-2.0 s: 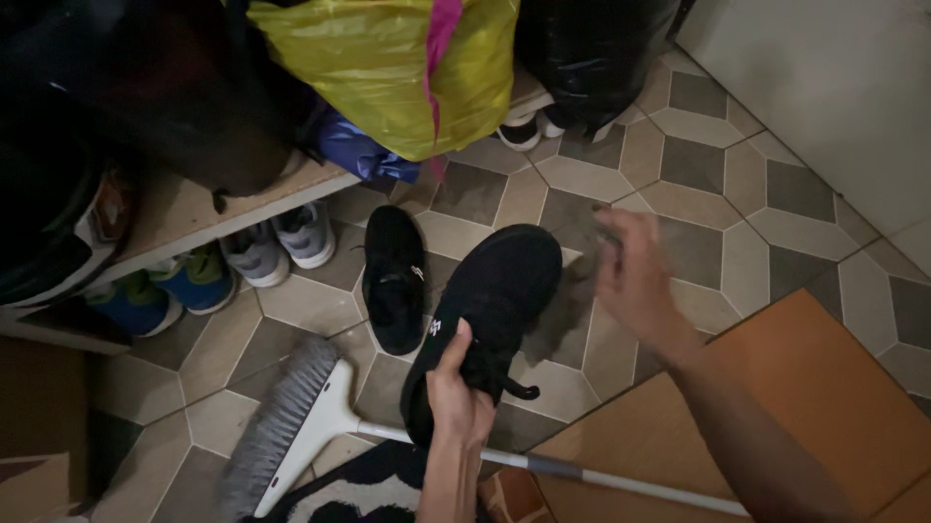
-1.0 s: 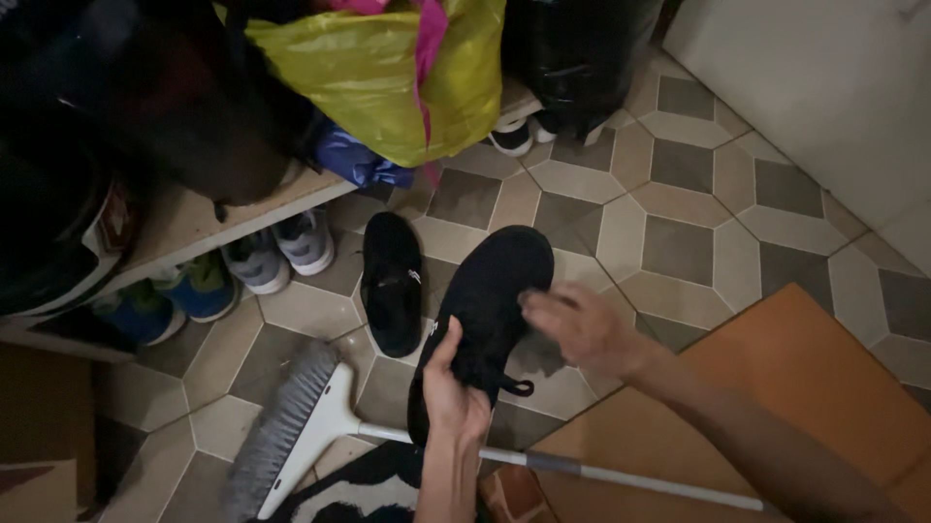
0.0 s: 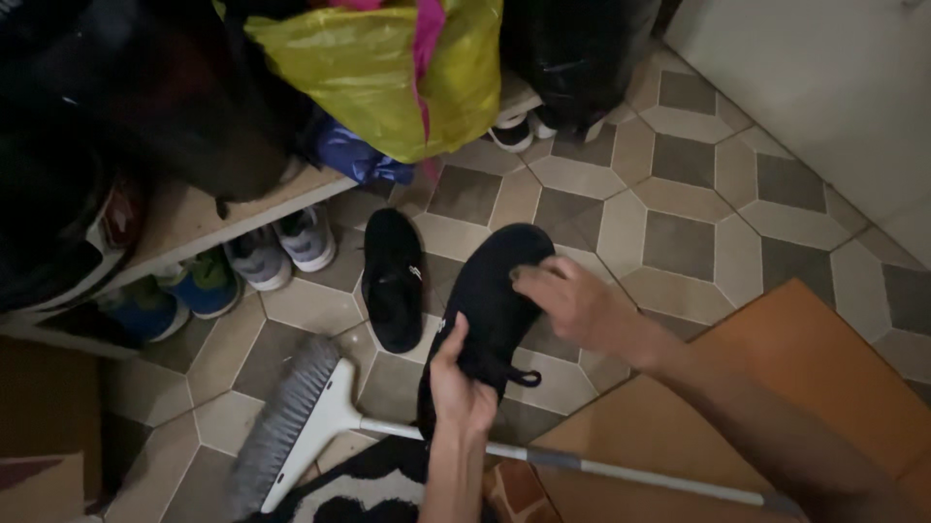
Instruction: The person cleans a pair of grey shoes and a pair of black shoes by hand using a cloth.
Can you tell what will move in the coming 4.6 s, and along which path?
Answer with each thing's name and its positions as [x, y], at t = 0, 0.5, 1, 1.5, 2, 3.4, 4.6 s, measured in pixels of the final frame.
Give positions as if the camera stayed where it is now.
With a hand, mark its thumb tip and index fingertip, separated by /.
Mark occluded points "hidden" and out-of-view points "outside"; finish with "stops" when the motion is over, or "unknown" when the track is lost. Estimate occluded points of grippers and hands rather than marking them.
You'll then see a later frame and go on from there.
black sneaker: [487, 315] [490, 313] [490, 307] [471, 322] [462, 339] [446, 242] [446, 242]
black sneaker: [393, 279] [393, 279] [393, 279] [393, 279] [393, 279] [388, 268] [455, 290]
olive-grey cloth: [545, 327] [557, 303] [554, 303] [548, 311] [548, 320] [558, 296] [531, 305]
left hand: [457, 313]/[484, 296] [455, 318]/[478, 300] [456, 316]/[481, 295] [493, 328]/[502, 318] [514, 336]/[515, 336] [403, 300]/[406, 303] [448, 309]/[450, 296]
right hand: [548, 298]/[518, 279] [579, 269]/[553, 241] [569, 292]/[550, 279] [550, 279]/[532, 252] [541, 284]/[516, 269] [571, 272]/[565, 253] [561, 291]/[537, 267]

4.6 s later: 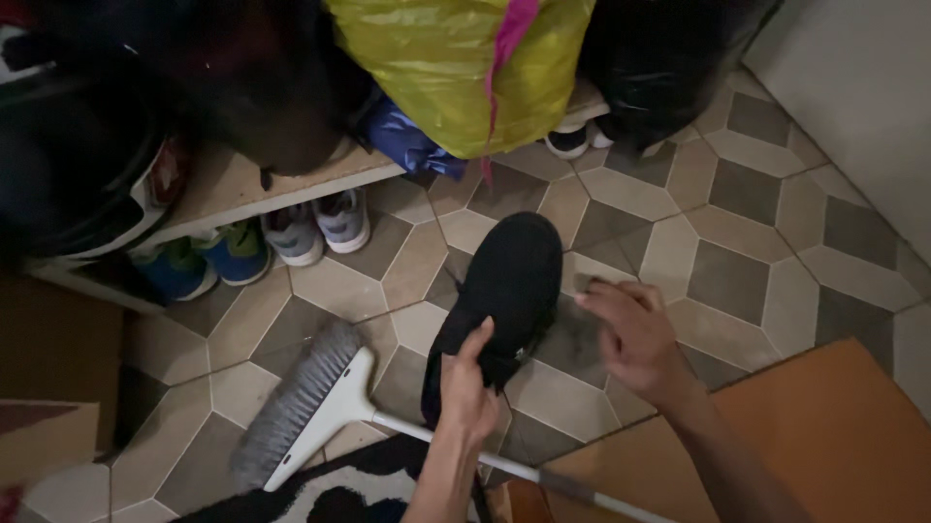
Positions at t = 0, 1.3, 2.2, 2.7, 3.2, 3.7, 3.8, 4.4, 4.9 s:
black sneaker: [498, 305] [506, 327] [516, 331] [513, 329] [505, 330] [496, 337] [496, 334] [495, 340] [489, 360]
olive-grey cloth: [577, 331] [600, 342] [601, 362] [606, 340] [599, 343] [593, 344] [588, 354] [583, 347] [579, 362]
left hand: [486, 323]/[488, 307] [511, 344]/[505, 318] [506, 341]/[506, 319] [512, 341]/[503, 322] [526, 343]/[521, 317] [529, 346]/[531, 325] [537, 348]/[539, 330] [532, 362]/[539, 354] [534, 379]/[519, 356]
right hand: [611, 321]/[590, 293] [623, 327]/[593, 310] [612, 337]/[583, 317] [628, 321]/[597, 298] [630, 311]/[595, 289] [617, 323]/[578, 295] [605, 328]/[572, 302] [619, 330]/[582, 306] [614, 336]/[584, 305]

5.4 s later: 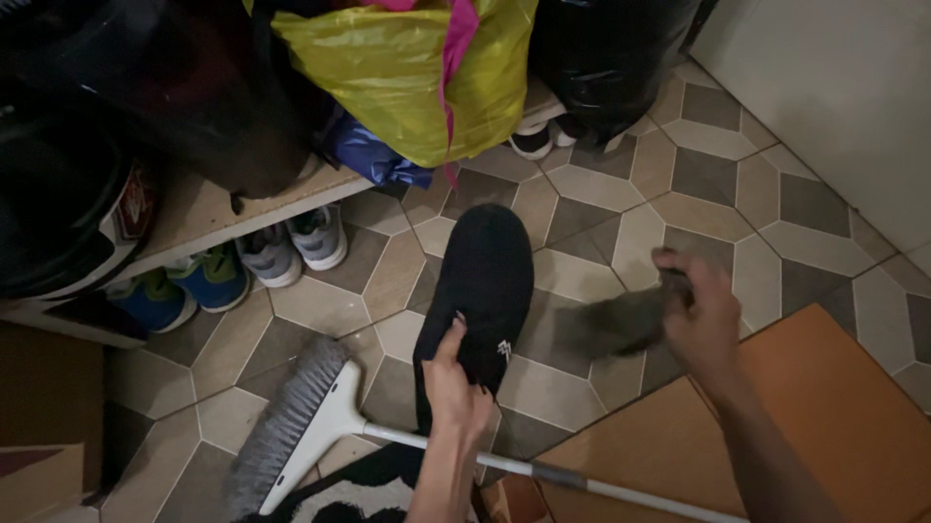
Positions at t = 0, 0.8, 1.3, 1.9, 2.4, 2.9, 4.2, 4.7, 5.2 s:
black sneaker: [473, 254] [473, 254] [473, 254] [473, 254] [475, 292] [441, 249] [375, 219] stops
black sneaker: [479, 305] [512, 306] [458, 289] [561, 282] [541, 294] [505, 252] [410, 210] stops
olive-grey cloth: [618, 321] [582, 299] [631, 450] [619, 433] stops
left hand: [461, 319]/[459, 299] [489, 323]/[490, 305] [429, 300]/[445, 281] [552, 286]/[567, 288] [491, 375]/[470, 347] [460, 306]/[452, 302] [389, 227]/[355, 215] [435, 256]/[411, 217] [425, 301]/[428, 280]
right hand: [675, 287]/[664, 257] [608, 282]/[581, 245] [664, 407]/[641, 388] [560, 384]/[568, 353] [551, 369]/[563, 338] [518, 322]/[523, 312] [439, 227]/[434, 203] [502, 211]/[496, 196] [499, 325]/[483, 312]

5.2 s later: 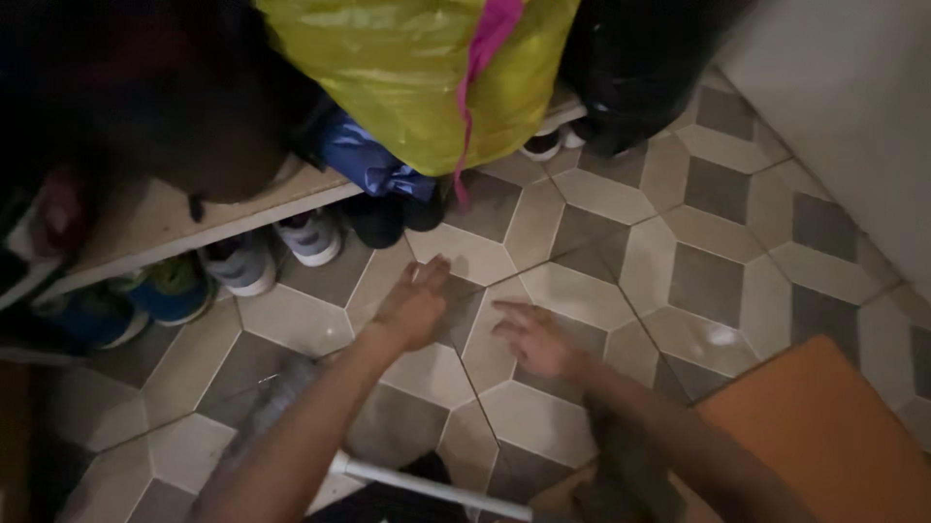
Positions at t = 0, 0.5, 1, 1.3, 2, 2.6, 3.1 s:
olive-grey cloth: [628, 465] [628, 465] [628, 465] [628, 463] [484, 364] [375, 418] [227, 498]
left hand: [433, 321]/[435, 295] [440, 344]/[445, 328] [520, 435]/[524, 401] [553, 463]/[552, 428] [506, 451]/[476, 377] [342, 445]/[308, 443] outside
right hand: [515, 347]/[498, 333] [632, 331]/[620, 318] [653, 413]/[654, 400] [648, 455]/[654, 445] [492, 339]/[503, 332] [351, 327]/[352, 334] outside/[86, 522]

